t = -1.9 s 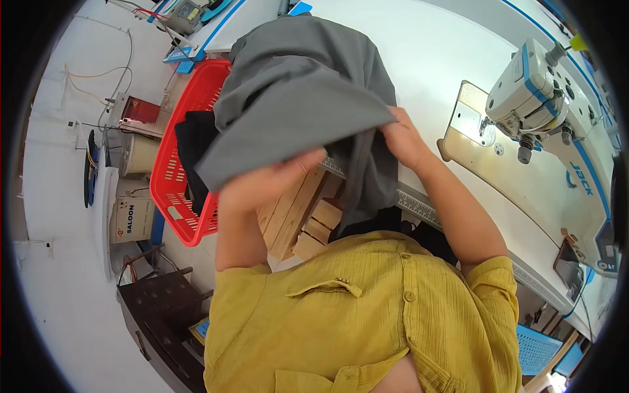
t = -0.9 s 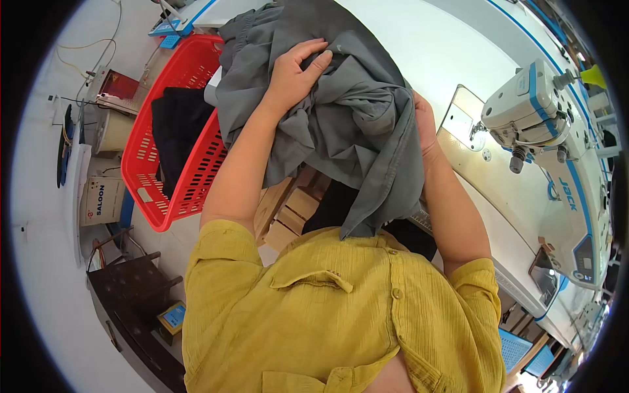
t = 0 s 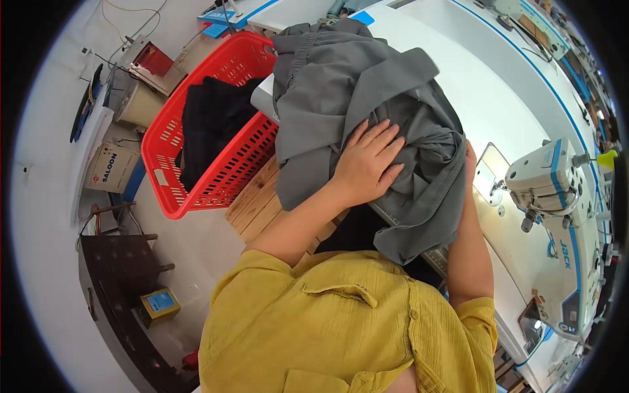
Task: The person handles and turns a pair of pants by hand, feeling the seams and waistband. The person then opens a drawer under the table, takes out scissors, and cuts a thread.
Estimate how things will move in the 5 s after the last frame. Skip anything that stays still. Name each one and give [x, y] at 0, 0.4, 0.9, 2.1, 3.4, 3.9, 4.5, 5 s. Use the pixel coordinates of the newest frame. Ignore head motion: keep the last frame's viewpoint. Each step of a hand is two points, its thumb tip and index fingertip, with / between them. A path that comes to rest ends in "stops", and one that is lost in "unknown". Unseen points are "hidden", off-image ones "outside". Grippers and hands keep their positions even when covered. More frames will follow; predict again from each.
gray pants with elastic waistband: [366, 123] [364, 121] [365, 122] [394, 135] [397, 137] [396, 137] stops
left hand: [398, 165]/[402, 139] [398, 169]/[402, 144] [296, 56]/[301, 59] [387, 121]/[380, 124] [380, 115]/[386, 117] [387, 119]/[389, 117] [420, 173]/[421, 172] [416, 180]/[417, 180]
right hand: [454, 141]/[447, 131] [454, 145]/[448, 133] [447, 144]/[445, 132] [442, 141]/[440, 128] [447, 142]/[442, 130] [448, 141]/[443, 129] [448, 140]/[438, 130] [430, 142]/[432, 129]

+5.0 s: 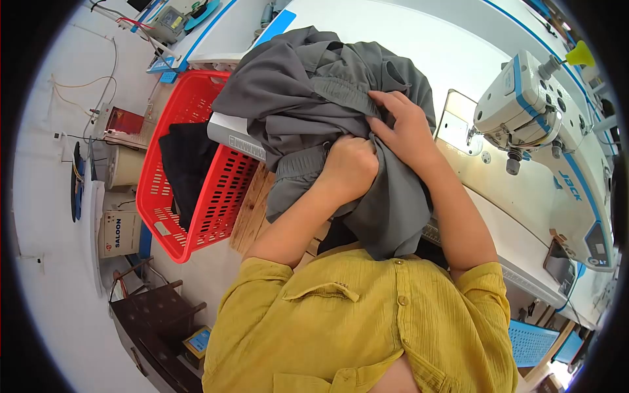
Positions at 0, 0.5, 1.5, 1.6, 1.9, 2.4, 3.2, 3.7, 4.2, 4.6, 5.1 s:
gray pants with elastic waistband: [332, 120] [343, 121] [345, 122] [345, 122] [345, 122] [344, 122] [340, 125] [343, 120] [337, 122] [336, 121] [325, 111]
left hand: [373, 159]/[374, 158] [381, 164]/[383, 153] [383, 163]/[385, 150] [383, 163]/[385, 149] [383, 162]/[385, 148] [383, 163]/[385, 149] [325, 85]/[336, 90] [327, 60]/[338, 56] [305, 61]/[315, 58] [300, 58]/[315, 57] [279, 41]/[299, 42]
right hand: [371, 115]/[370, 100] [391, 95]/[380, 93] [399, 96]/[383, 94] [399, 96]/[382, 95] [399, 96]/[381, 96] [394, 94]/[379, 97] [364, 137]/[350, 111] [374, 128]/[373, 105] [366, 139]/[366, 118] [364, 141]/[364, 121] [353, 137]/[354, 108]

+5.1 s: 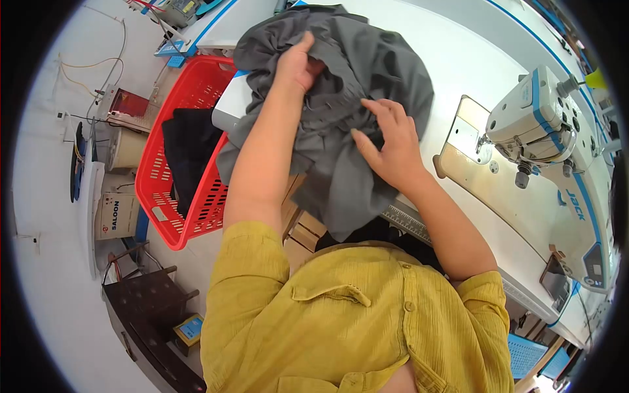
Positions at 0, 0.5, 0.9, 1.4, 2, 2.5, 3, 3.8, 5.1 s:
gray pants with elastic waistband: [336, 106] [334, 95] [340, 95] [342, 82] [352, 88] [381, 105] [383, 110] stops
left hand: [294, 30]/[313, 33] [242, 40]/[259, 43] [338, 143]/[317, 100] [331, 127]/[315, 87] [345, 65]/[320, 34] [382, 72]/[389, 75] [382, 87]/[392, 85] [379, 93]/[389, 86] [383, 102]/[389, 90]
right hand: [363, 134]/[367, 105] [409, 101]/[408, 82] [413, 102]/[413, 82] [410, 105]/[410, 84] [409, 101]/[410, 83] [408, 91]/[399, 90] [401, 98]/[397, 102] [400, 96]/[399, 107] [407, 94]/[403, 105]

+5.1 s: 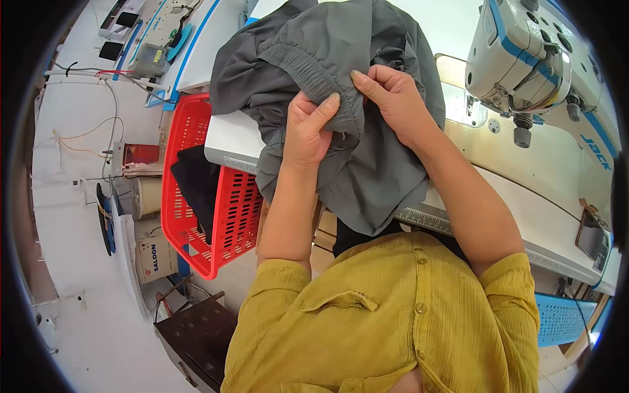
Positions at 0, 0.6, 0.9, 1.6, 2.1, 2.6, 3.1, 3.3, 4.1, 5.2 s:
gray pants with elastic waistband: [339, 103] [337, 108] [334, 112] [327, 119] [327, 115] [325, 118] [328, 120] [327, 123] [328, 126] [332, 122]
left hand: [332, 98]/[335, 83] [358, 128]/[363, 114] [343, 130]/[347, 119] [342, 129]/[329, 123] [342, 130]/[330, 125] [346, 132]/[327, 124] [315, 125]/[317, 127] [310, 126]/[318, 136] [312, 127]/[322, 134] [305, 112]/[306, 107]
right hand: [355, 80]/[357, 93] [356, 91]/[360, 83] [354, 85]/[342, 89] [367, 74]/[342, 76] [365, 72]/[338, 76] [352, 90]/[330, 79] [334, 130]/[322, 117] [335, 130]/[324, 119] [338, 120]/[326, 105] [328, 111]/[330, 113]

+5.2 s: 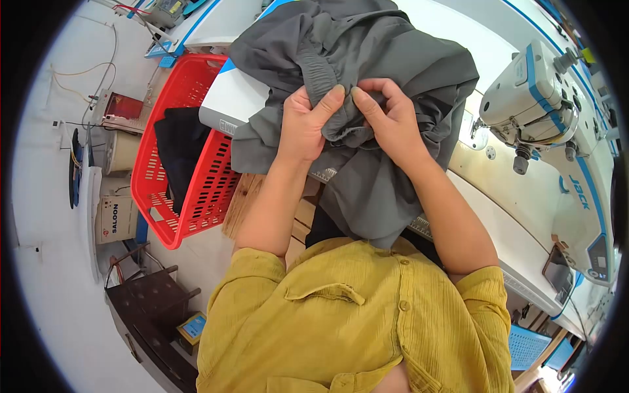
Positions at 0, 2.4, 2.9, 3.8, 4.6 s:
gray pants with elastic waistband: [359, 108] [356, 109] [356, 108] [349, 102] [342, 129]
left hand: [338, 91]/[339, 87] [334, 106]/[339, 95] [339, 111]/[339, 92] [291, 73]/[282, 40] [287, 117]/[288, 99]

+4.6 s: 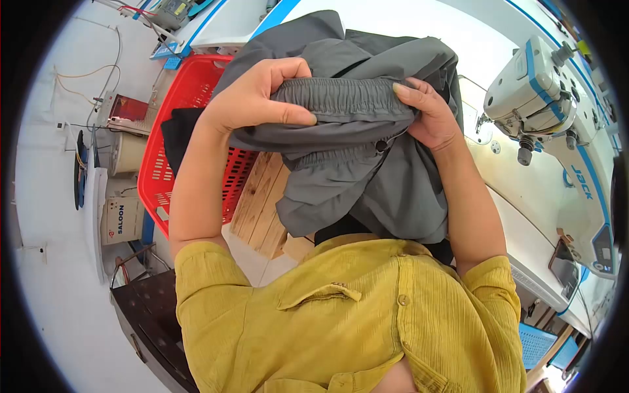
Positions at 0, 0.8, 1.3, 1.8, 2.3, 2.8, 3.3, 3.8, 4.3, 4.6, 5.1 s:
gray pants with elastic waistband: [354, 123] [347, 128] [347, 128] [347, 128] [339, 130] [340, 130] [341, 132] [344, 132] [345, 132] [347, 132] [346, 137]
left hand: [301, 111]/[301, 94] [277, 123]/[294, 94] [281, 120]/[299, 90] [291, 110]/[293, 98] [263, 70]/[257, 85] [273, 82]/[269, 89] [301, 99]/[306, 81] [343, 110]/[354, 101] [340, 96]/[347, 94] [343, 95]/[349, 95] [352, 140]/[350, 127]
right hand: [401, 87]/[387, 83] [426, 58]/[395, 63] [424, 59]/[391, 64] [412, 66]/[387, 75] [396, 75]/[383, 86] [399, 78]/[388, 90] [386, 97]/[377, 92] [388, 92]/[378, 90] [380, 115]/[375, 106] [382, 119]/[379, 109] [376, 138]/[366, 125]

